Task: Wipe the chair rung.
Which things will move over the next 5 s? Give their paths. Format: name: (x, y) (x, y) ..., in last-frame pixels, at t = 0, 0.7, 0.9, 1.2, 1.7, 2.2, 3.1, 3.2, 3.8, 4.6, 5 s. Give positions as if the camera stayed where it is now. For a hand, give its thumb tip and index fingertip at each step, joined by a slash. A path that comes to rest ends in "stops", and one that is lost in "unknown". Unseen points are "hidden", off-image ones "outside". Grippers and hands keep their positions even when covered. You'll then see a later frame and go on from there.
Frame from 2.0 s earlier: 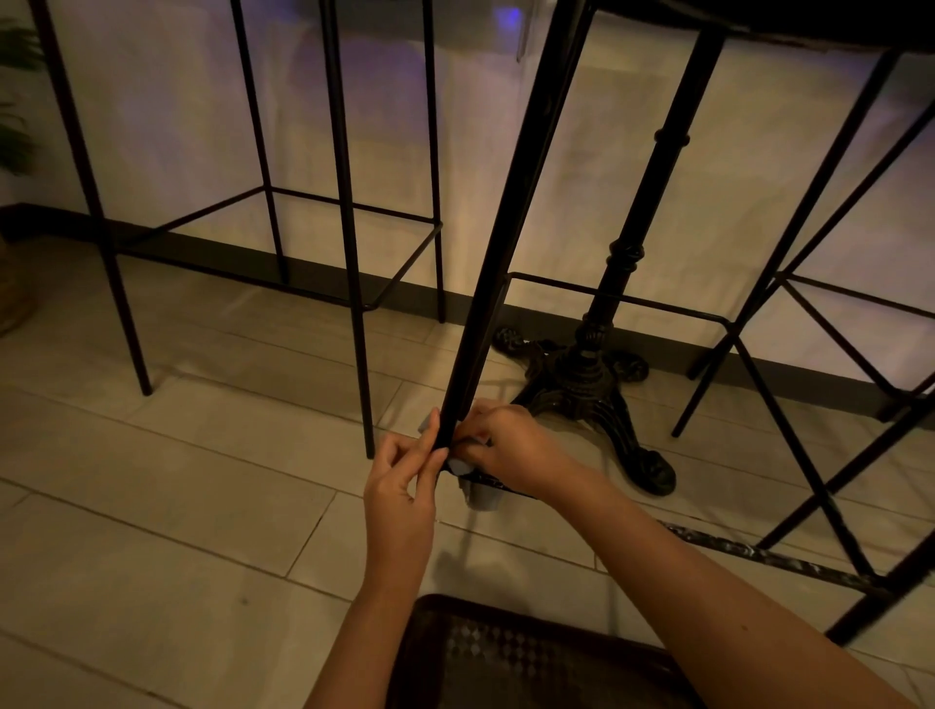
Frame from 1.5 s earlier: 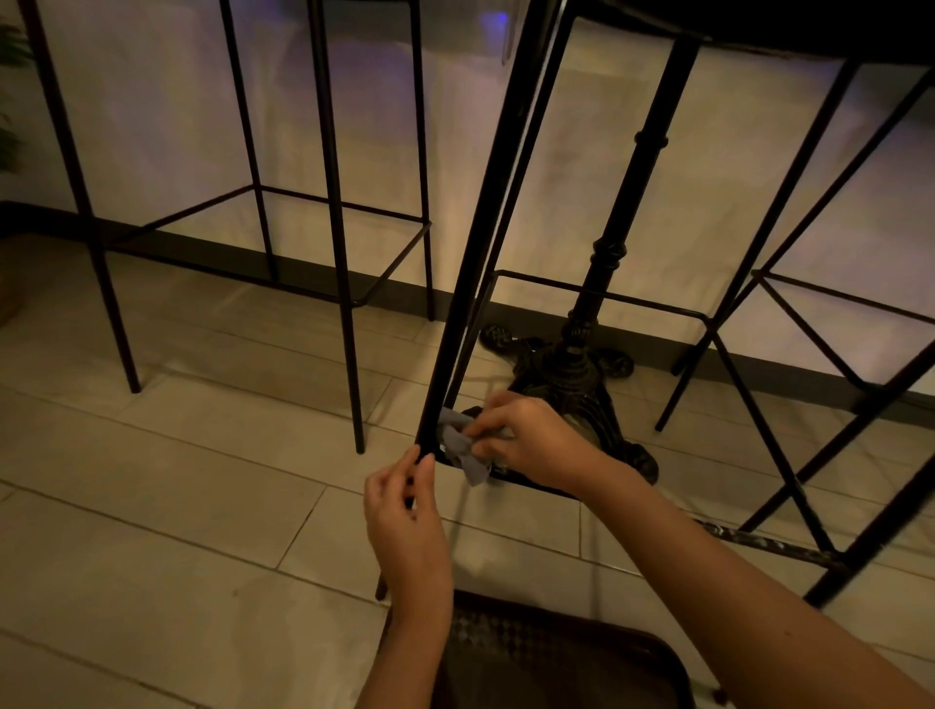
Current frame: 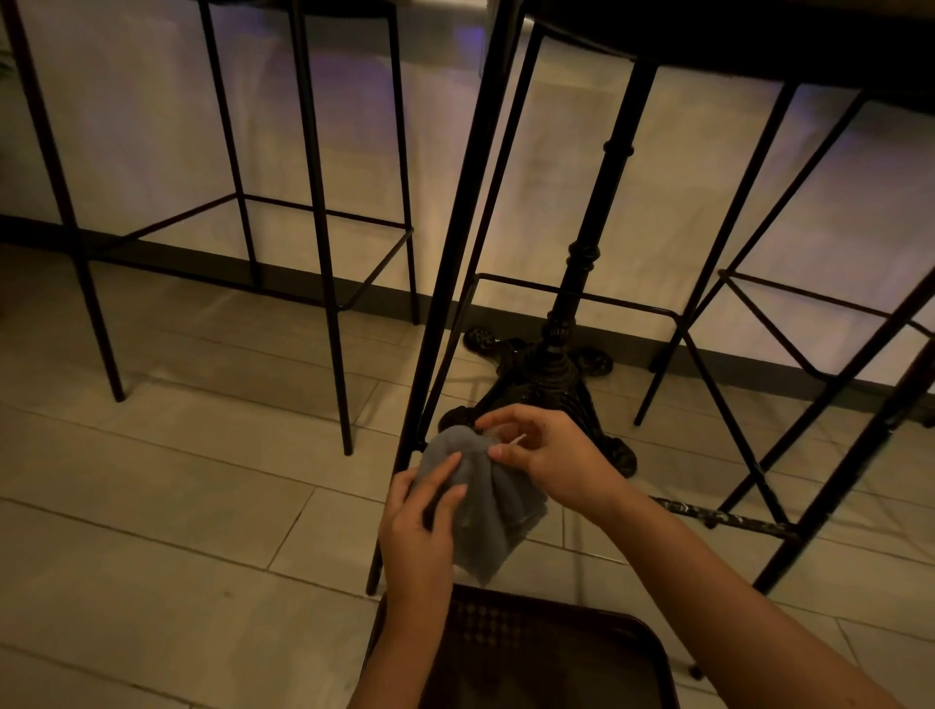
gray cleaning cloth: (485, 497) (490, 474) (493, 475) (494, 479) (514, 486) (506, 483) (563, 496) (555, 495) (581, 498) (539, 494) (537, 493)
left hand: (461, 486)/(460, 452) (474, 484)/(470, 450) (469, 494)/(476, 458) (481, 482)/(488, 452) (505, 480)/(511, 460) (494, 477)/(501, 453) (556, 489)/(559, 466) (552, 480)/(551, 463) (570, 490)/(578, 458) (490, 470)/(486, 451) (490, 471)/(487, 454)
right hand: (489, 445)/(472, 423) (545, 446)/(549, 420) (552, 463)/(555, 427) (569, 495)/(568, 461) (595, 504)/(594, 474) (617, 502)/(614, 482) (617, 496)/(609, 480) (618, 493)/(610, 477) (598, 502)/(596, 450) (565, 504)/(556, 470) (570, 503)/(564, 479)

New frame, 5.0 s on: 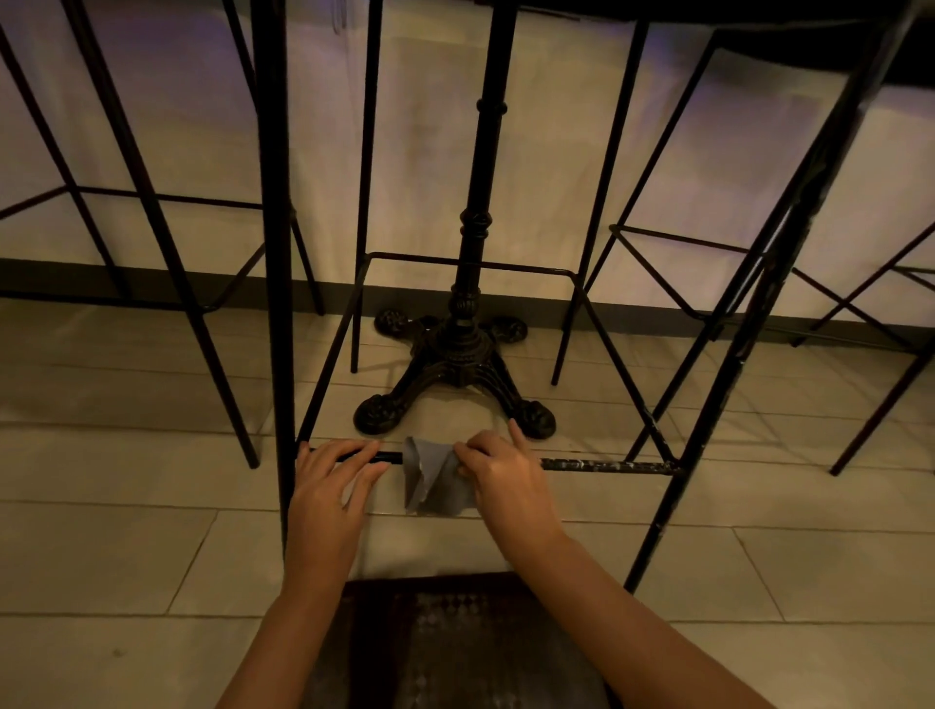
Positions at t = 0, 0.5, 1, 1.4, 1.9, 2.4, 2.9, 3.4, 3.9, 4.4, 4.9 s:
gray cleaning cloth: (440, 477) (490, 480) (501, 483) (500, 482) (507, 481) (529, 482) (547, 483) (527, 482) (526, 482) (560, 482) (595, 482)
left hand: (384, 465)/(380, 447) (412, 465)/(399, 446) (418, 466)/(414, 443) (423, 465)/(418, 448) (437, 456)/(428, 447) (457, 453)/(454, 450) (456, 450)/(453, 449) (453, 456)/(454, 448) (494, 451)/(488, 458) stops
right hand: (474, 481)/(465, 458) (526, 488)/(511, 454) (524, 490)/(513, 450) (529, 486)/(511, 454) (536, 488)/(521, 454) (559, 492)/(544, 457) (582, 492)/(563, 458) (557, 489)/(542, 458) (547, 494)/(541, 464) (584, 496)/(572, 465) (629, 509)/(615, 466)

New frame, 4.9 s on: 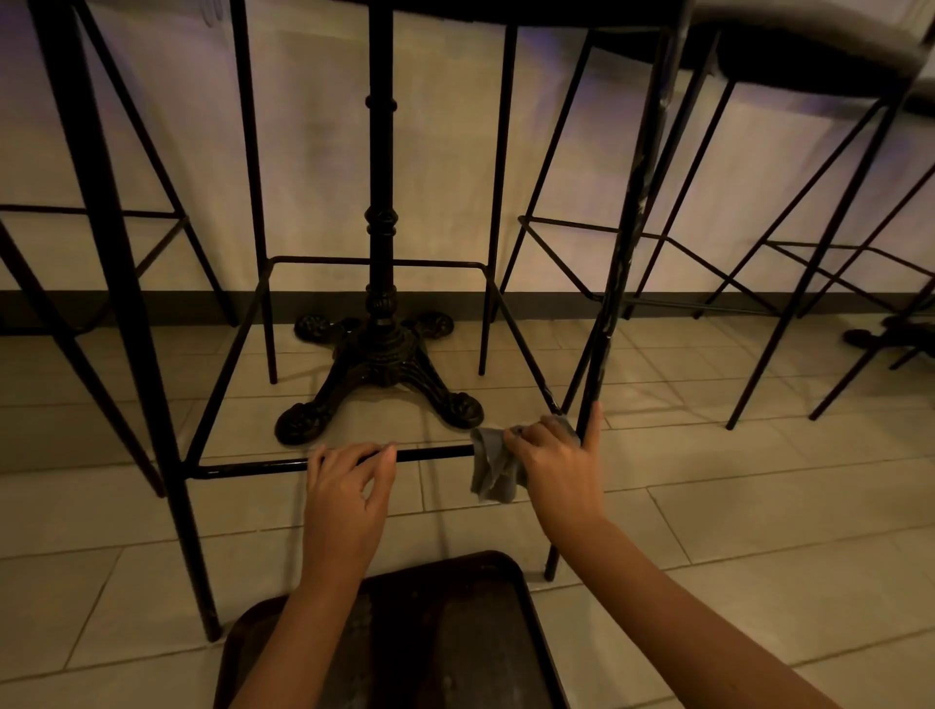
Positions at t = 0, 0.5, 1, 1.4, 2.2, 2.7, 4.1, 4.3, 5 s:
gray cleaning cloth: (500, 462) (495, 466) (504, 465) (507, 466) (522, 463) (534, 463) (523, 426) (539, 416) (547, 429)
left hand: (391, 449)/(395, 449) (390, 447)/(394, 447) (393, 449)/(395, 449) (392, 448)/(396, 449) (514, 432)/(492, 398) (518, 426)/(519, 421) (537, 368)/(540, 366) (547, 359)/(551, 355) (556, 375)/(550, 376)
right hand: (532, 483)/(516, 445) (531, 488)/(514, 441) (540, 503)/(523, 447) (529, 453)/(511, 403) (546, 498)/(533, 459) (566, 455)/(559, 430) (608, 414)/(623, 388) (602, 392)/(629, 351) (598, 394)/(623, 347)

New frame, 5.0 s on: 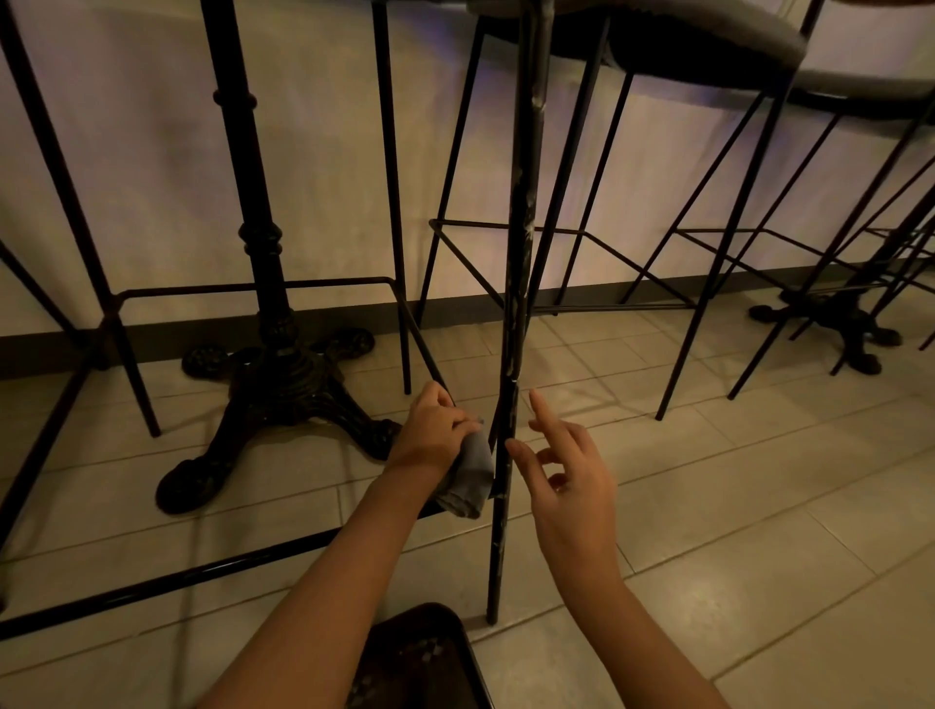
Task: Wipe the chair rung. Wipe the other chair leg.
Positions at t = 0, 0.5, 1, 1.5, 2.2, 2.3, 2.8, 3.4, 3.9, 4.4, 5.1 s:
gray cleaning cloth: (466, 474) (458, 462) (455, 457) (451, 441) (455, 460) (454, 457) (465, 496) (468, 498) (470, 485) (436, 499) (482, 454)
left hand: (470, 411)/(465, 412) (477, 438)/(479, 409) (469, 425)/(475, 405) (458, 395)/(464, 394) (469, 417)/(473, 418) (463, 416)/(471, 414) (490, 452)/(500, 461) (488, 465)/(501, 454) (482, 472)/(494, 465) (455, 474)/(462, 476) (482, 403)/(491, 376)
right hand: (510, 446)/(532, 389) (498, 441)/(521, 379) (499, 438)/(518, 378) (499, 435)/(516, 377) (499, 432)/(517, 373) (499, 433)/(516, 374) (500, 431)/(521, 373) (501, 434)/(519, 376) (497, 434)/(518, 377) (497, 441)/(519, 381) (502, 446)/(494, 449)

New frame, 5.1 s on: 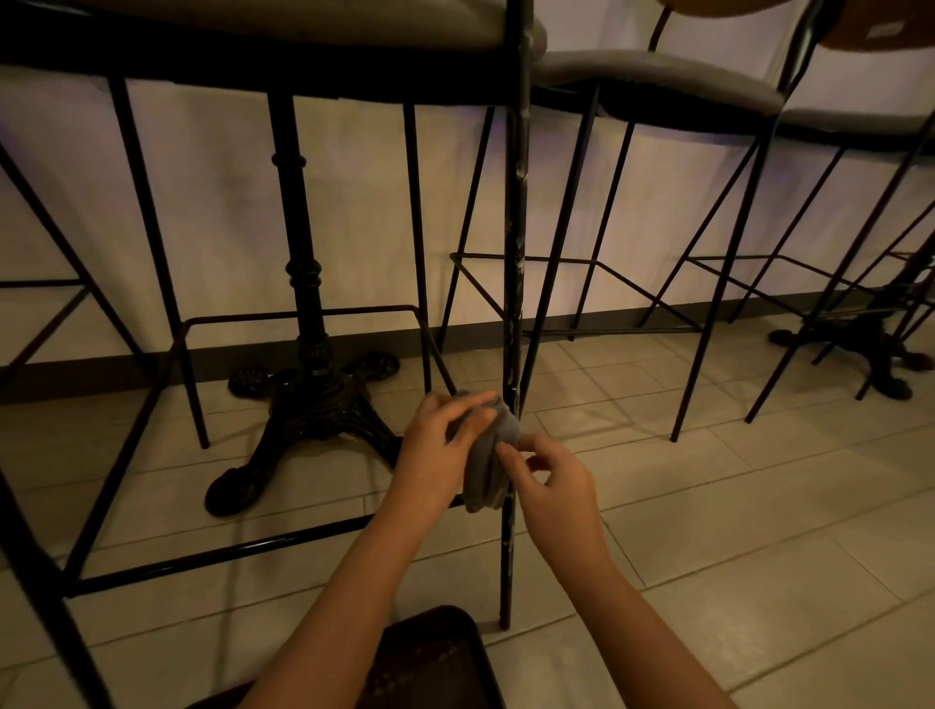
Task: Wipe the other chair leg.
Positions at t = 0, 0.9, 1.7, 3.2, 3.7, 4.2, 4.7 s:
gray cleaning cloth: (486, 449) (511, 375) (502, 113) (501, 185) (500, 135) (498, 178) (503, 225)
left hand: (486, 405)/(495, 384) (522, 318)/(545, 269) (494, 41)/outside outside outside (524, 27)/outside (538, 123)/(554, 25)
right hand: (503, 442)/(497, 445) (518, 359)/(540, 294) (517, 115)/(547, 40) (517, 167)/(523, 133) (520, 124)/(522, 76) (514, 162)/(528, 105) (519, 196)/(519, 175)

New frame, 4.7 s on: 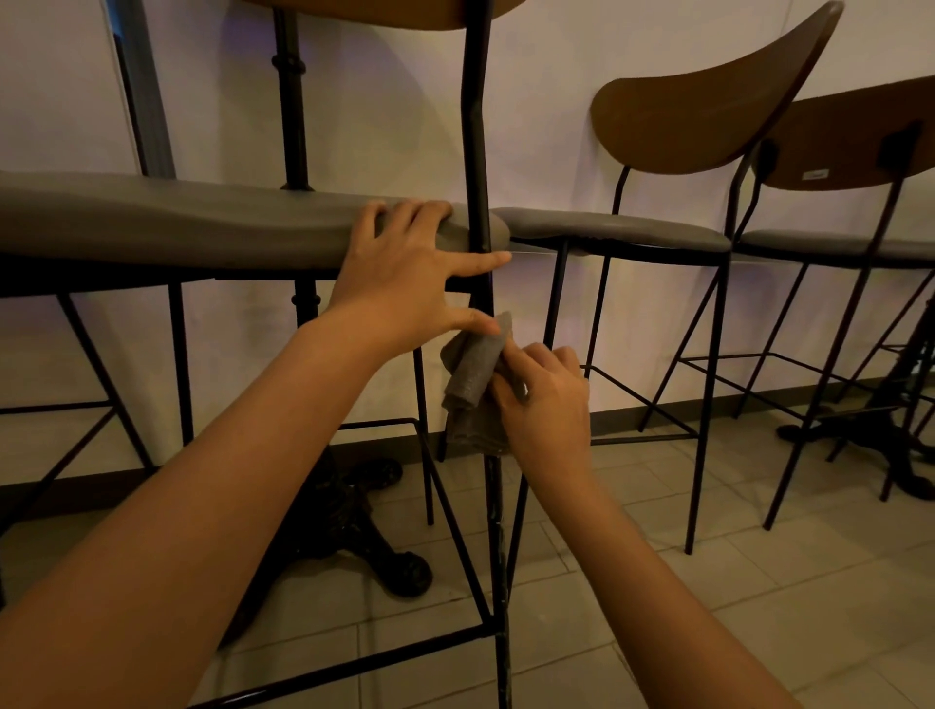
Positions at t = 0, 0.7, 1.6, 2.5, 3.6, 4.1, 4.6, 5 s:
gray cleaning cloth: (476, 383) (476, 397) (477, 415) (480, 453) (478, 470) (478, 481) (479, 489) (483, 501)
left hand: (498, 311)/(507, 240) (493, 289)/(509, 226) (493, 295)/(504, 223) (493, 353)/(503, 275) (493, 359)/(506, 275) (496, 373)/(504, 279) (495, 408)/(503, 316) (496, 415)/(504, 323)
right hand: (487, 363)/(490, 340) (478, 378)/(489, 375) (485, 386)/(491, 385) (487, 433)/(492, 425) (486, 450)/(509, 409) (486, 453)/(504, 416) (487, 465)/(502, 428) (487, 474)/(503, 442)

